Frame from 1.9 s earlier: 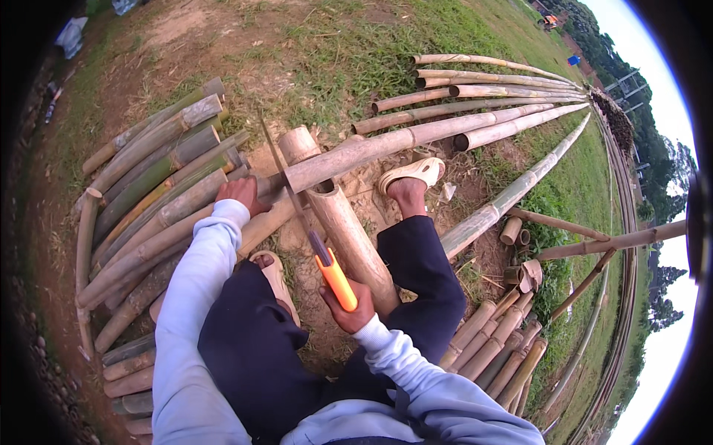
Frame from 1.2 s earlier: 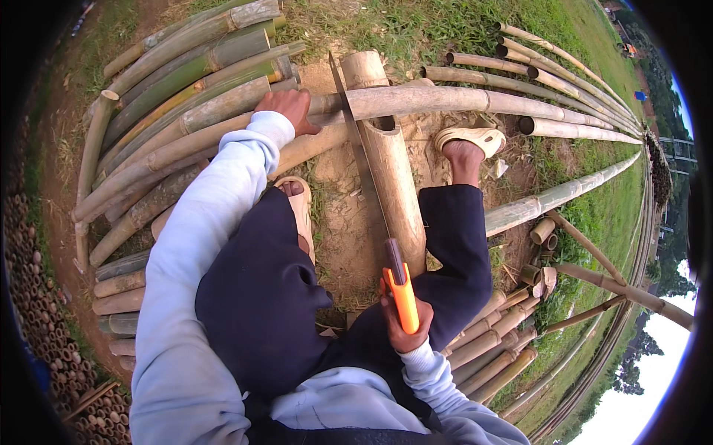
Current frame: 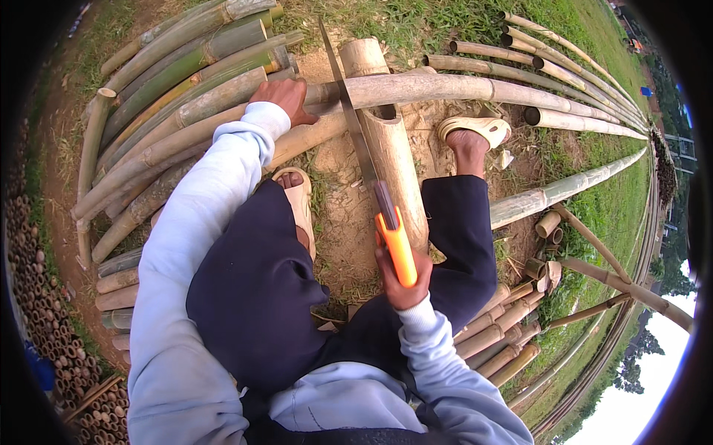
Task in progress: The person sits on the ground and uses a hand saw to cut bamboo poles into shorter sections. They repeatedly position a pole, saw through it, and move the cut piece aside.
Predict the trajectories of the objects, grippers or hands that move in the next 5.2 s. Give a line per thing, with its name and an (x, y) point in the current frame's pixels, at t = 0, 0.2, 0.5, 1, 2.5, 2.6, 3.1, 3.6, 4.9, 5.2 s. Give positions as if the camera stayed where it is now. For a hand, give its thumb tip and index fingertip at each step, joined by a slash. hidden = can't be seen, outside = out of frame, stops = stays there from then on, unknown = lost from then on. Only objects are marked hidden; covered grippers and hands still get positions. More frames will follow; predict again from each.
hand saw with orange handle: (377, 184) (352, 106) (357, 106) (357, 110) (384, 227) (364, 136) (374, 196) (382, 227) (358, 116) (387, 240)
thin bamboo measuring stick: (189, 137) (186, 136) (194, 213) (302, 189) stops
left hand: (311, 120)/(292, 97) (311, 116)/(290, 94) (308, 136)/(293, 83) (322, 117)/(289, 90) (306, 85)/(283, 91) (313, 86)/(290, 90) (308, 90)/(286, 93) (303, 86)/(282, 90) (312, 89)/(292, 92) (303, 87)/(284, 90)
right hand: (378, 252)/(381, 251) (351, 168)/(357, 174) (357, 166)/(361, 169) (354, 172)/(359, 178) (382, 284)/(384, 270) (362, 196)/(367, 206) (370, 259)/(372, 258) (376, 282)/(378, 271) (352, 180)/(359, 188) (380, 289)/(384, 276)

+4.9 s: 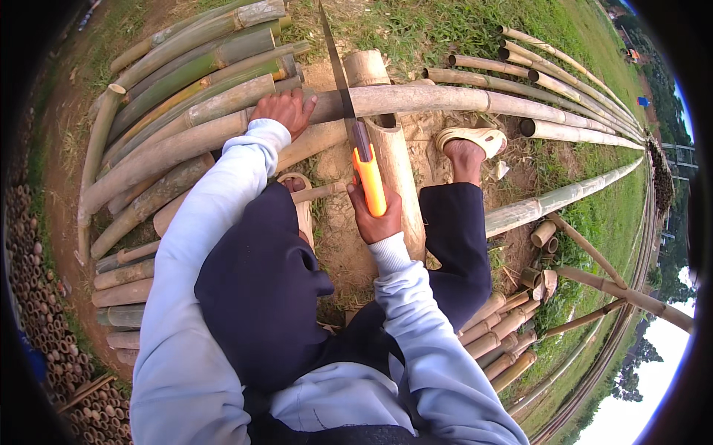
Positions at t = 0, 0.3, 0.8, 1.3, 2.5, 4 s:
hand saw with orange handle: (358, 127) (383, 244) (354, 127) (371, 186) (361, 128) (380, 222)
long pale bamboo pole: (470, 99) (462, 97) (466, 97) (463, 98) (472, 102) (442, 94)
right hand: (351, 187)/(357, 195) (377, 292)/(380, 279) (347, 186)/(354, 189) (368, 245)/(372, 248) (358, 185)/(363, 196) (378, 279)/(379, 263)

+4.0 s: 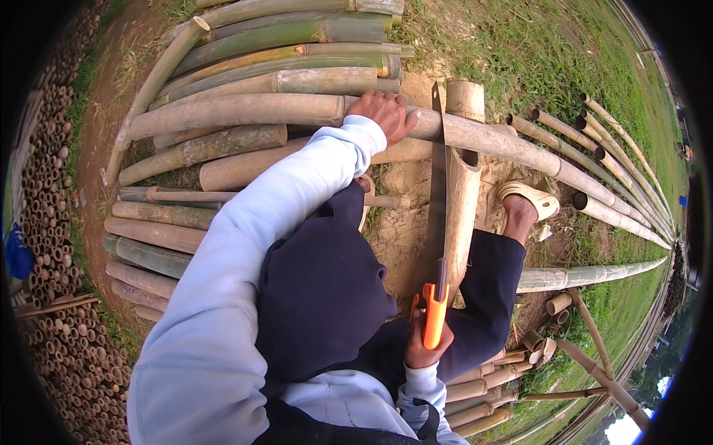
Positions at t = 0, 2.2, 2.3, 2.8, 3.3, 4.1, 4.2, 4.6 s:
hand saw with orange handle: (439, 254) (429, 281) (434, 258) (431, 281) (434, 251) (442, 186) (448, 147) (437, 219)
long pale bamboo pole: (535, 156) (543, 164) (544, 163) (545, 160) (546, 162) (549, 167) (554, 171) (547, 165)
right hand: (418, 306)/(424, 291) (410, 313)/(415, 305) (416, 297)/(419, 292) (411, 325)/(416, 318) (412, 300)/(418, 293) (424, 241)/(425, 246) (426, 206)/(427, 217) (418, 270)/(419, 272)

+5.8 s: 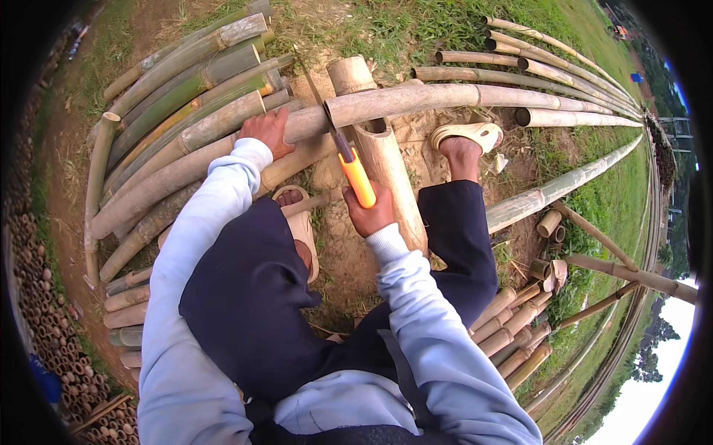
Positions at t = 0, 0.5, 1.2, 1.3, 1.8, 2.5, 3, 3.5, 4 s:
hand saw with orange handle: (339, 136) (385, 203) (437, 198) (432, 197) (433, 204) (461, 211) (466, 213) (465, 213) (475, 205)
long pale bamboo pole: (461, 96) (440, 93) stops
short pale bamboo section: (195, 165) (184, 201) (155, 364) (158, 364) (167, 358) (150, 373) stops
mottled greenish-brown bamboo section: (147, 228) (147, 228) (147, 228) (147, 228) (147, 228) (141, 243) (141, 282) (142, 279) (152, 257)
left hand: (287, 148)/(277, 120) (265, 177)/(254, 145) (198, 360)/(182, 331) (203, 359)/(188, 332) (223, 350)/(203, 305) (218, 195)/(216, 188) (210, 249)/(211, 240) (182, 234)/(154, 237) (167, 223)/(176, 243)
right hand: (351, 203)/(356, 206) (395, 277)/(397, 270) (444, 257)/(440, 270) (442, 254)/(439, 268) (439, 266)/(435, 273) (461, 278)/(457, 283) (466, 270)/(459, 286) (466, 273)/(460, 286) (473, 274)/(468, 286)

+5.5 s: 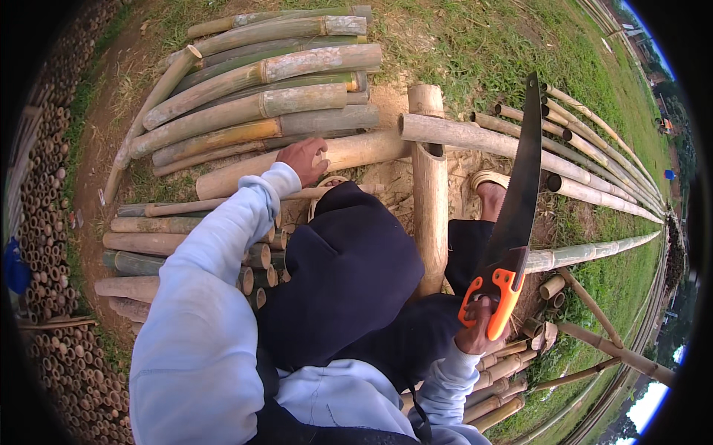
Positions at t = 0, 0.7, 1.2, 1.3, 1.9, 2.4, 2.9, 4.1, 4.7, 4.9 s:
hand saw with orange handle: (510, 236) (525, 247) (537, 270) (538, 268) (537, 255) (538, 252) (531, 242) (538, 250) (461, 196) (456, 193)
long pale bamboo pole: (496, 144) (509, 146) (513, 150) (511, 147) (475, 142) stops
thin bamboo measuring stick: (223, 204) (223, 204) (223, 204) (223, 204) (223, 204) (226, 206) (204, 199) (254, 114) (346, 115) (347, 110)
left hand: (322, 164)/(316, 147) (418, 147)/(428, 116) (438, 146)/(446, 121) (440, 144)/(448, 118) (182, 153)/(193, 115) (303, 200)/(296, 185) (289, 184)/(291, 160) (313, 122)/(350, 91) (320, 127)/(327, 102) (336, 133)/(347, 98)
right hand: (487, 299)/(480, 299) (491, 310)/(490, 308) (498, 328)/(492, 330) (502, 329)/(495, 332) (501, 324)/(497, 325) (499, 333)/(489, 334) (506, 316)/(495, 323) (506, 319)/(495, 321) (446, 254)/(449, 245) (438, 251)/(441, 244)

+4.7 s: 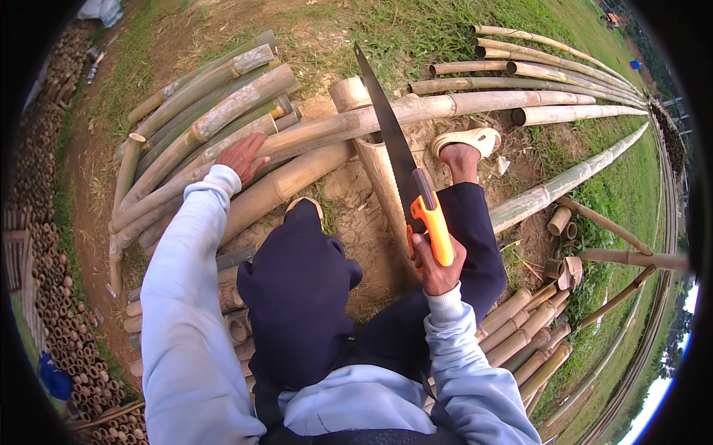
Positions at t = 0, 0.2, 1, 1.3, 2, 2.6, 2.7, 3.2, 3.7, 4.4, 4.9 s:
hand saw with orange handle: (410, 174) (405, 172) (384, 184) (370, 176) (367, 211) (379, 237) (356, 159) (374, 209) (344, 130) (346, 135) (343, 126)
thin bamboo measuring stick: (262, 148) (256, 146) (235, 156) (227, 160) (213, 163) (211, 164) (211, 162) (210, 162) (212, 158) (217, 158) (217, 155)
left hand: (266, 161)/(264, 136) (282, 160)/(279, 125) (296, 159)/(290, 132) (299, 160)/(293, 130) (299, 158)/(288, 141) (301, 159)/(290, 141) (303, 158)/(293, 139) (302, 158)/(290, 143) (314, 124)/(292, 143) stops
right hand: (415, 237)/(419, 226) (407, 236)/(410, 227) (387, 246)/(392, 237) (372, 241)/(376, 233) (367, 266)/(371, 266) (377, 284)/(380, 285) (358, 214)/(366, 223) (373, 258)/(378, 261) (347, 182)/(354, 192) (351, 197)/(360, 209) (353, 188)/(360, 199)

